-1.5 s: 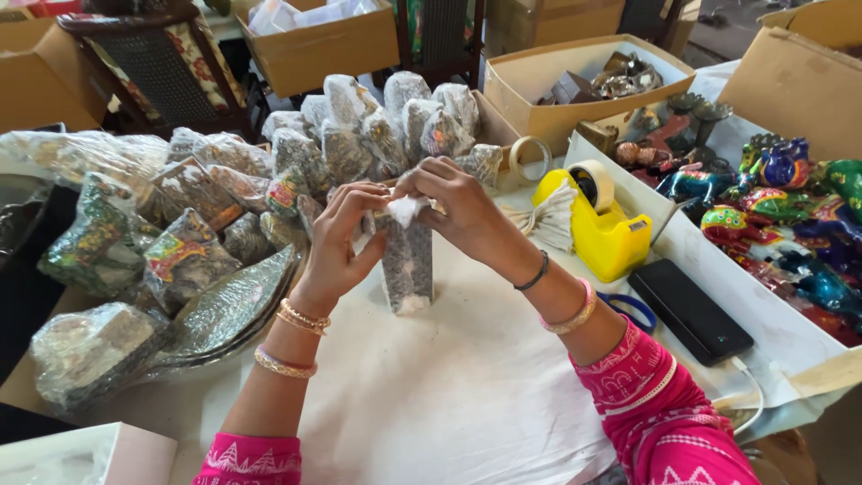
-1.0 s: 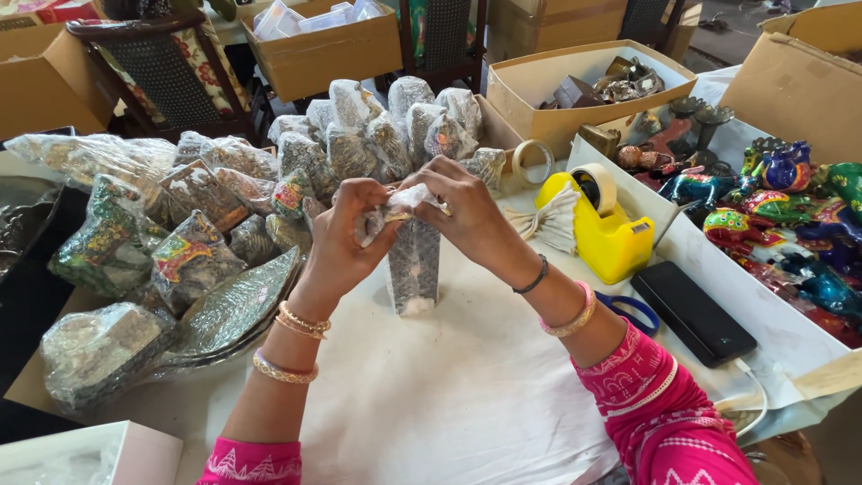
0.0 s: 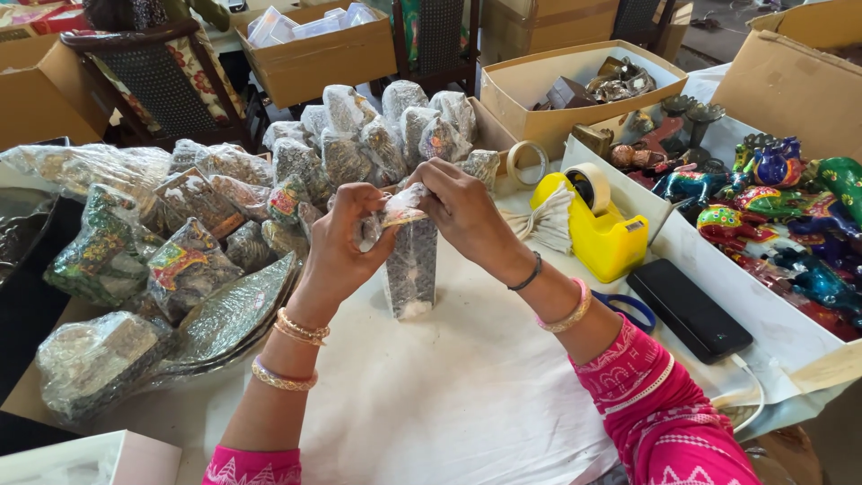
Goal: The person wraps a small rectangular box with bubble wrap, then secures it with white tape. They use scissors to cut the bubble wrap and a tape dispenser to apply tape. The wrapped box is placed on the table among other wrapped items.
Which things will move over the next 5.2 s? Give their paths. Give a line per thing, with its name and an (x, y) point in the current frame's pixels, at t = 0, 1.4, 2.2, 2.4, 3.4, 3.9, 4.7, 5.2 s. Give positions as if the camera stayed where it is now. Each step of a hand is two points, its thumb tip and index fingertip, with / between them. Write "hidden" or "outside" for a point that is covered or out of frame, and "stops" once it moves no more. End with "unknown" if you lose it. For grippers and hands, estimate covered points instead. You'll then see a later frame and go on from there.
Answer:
right hand: (422, 200)/(416, 187) (413, 200)/(422, 187) (424, 201)/(426, 184) (422, 198)/(424, 182) (414, 202)/(431, 185) (402, 213)/(405, 181) (404, 207)/(421, 190) (405, 203)/(421, 183)

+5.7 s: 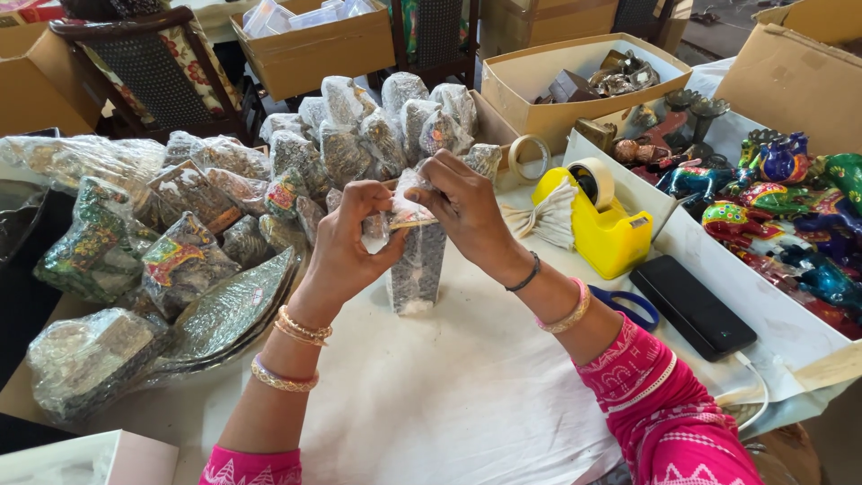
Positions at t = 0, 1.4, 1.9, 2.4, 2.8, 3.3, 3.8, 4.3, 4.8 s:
left hand: (406, 232)/(383, 190) (402, 231)/(402, 210) (399, 230)/(399, 205) (398, 225)/(396, 200) (394, 225)/(394, 198) (395, 224)/(394, 197) (391, 222)/(386, 193) (393, 223)/(382, 199) (410, 234)/(392, 198)
right hand: (408, 193)/(427, 181) (415, 181)/(432, 181) (420, 180)/(434, 176) (425, 199)/(435, 184) (428, 188)/(427, 179) (413, 196)/(424, 183) (409, 199)/(422, 180) (407, 220)/(407, 184) (404, 205)/(411, 179)

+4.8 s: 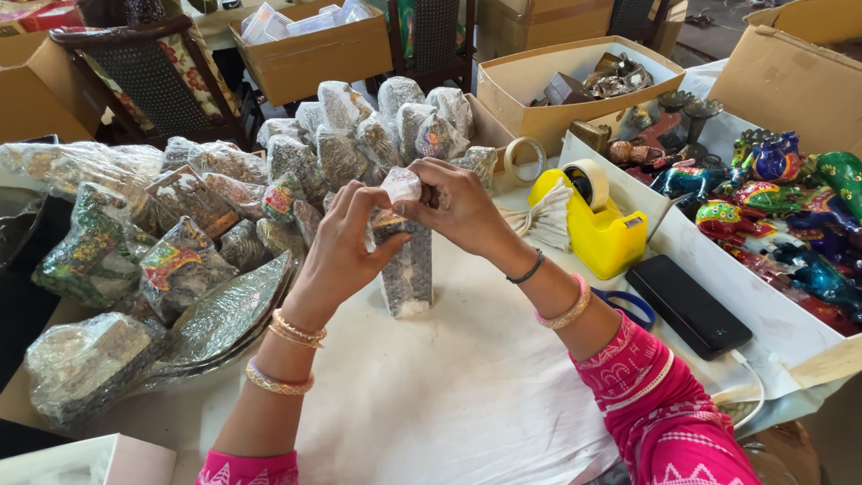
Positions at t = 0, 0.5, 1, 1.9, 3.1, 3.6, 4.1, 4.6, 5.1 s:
left hand: (405, 238)/(386, 202) (409, 233)/(357, 167) (408, 227)/(366, 176) (386, 231)/(389, 192) (399, 246)/(394, 179) (404, 238)/(384, 189) (411, 240)/(388, 188) (415, 238)/(384, 200) (416, 239)/(401, 203)
right hand: (398, 208)/(404, 183) (402, 217)/(404, 185) (414, 210)/(403, 177) (416, 225)/(400, 219) (414, 221)/(389, 205) (412, 226)/(395, 218) (403, 202)/(405, 166) (417, 186)/(417, 170) (422, 199)/(415, 177)

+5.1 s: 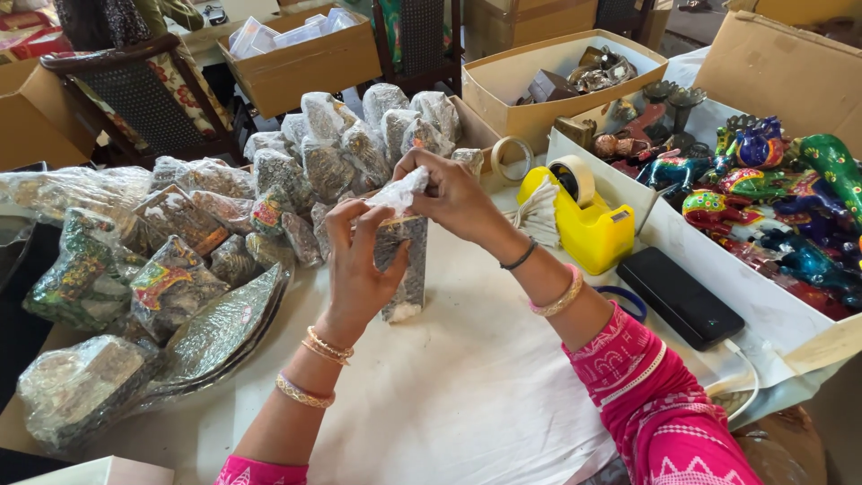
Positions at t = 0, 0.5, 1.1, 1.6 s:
right hand: (409, 203)/(401, 182) (399, 204)/(396, 190) (425, 183)/(410, 167) (415, 214)/(404, 189)

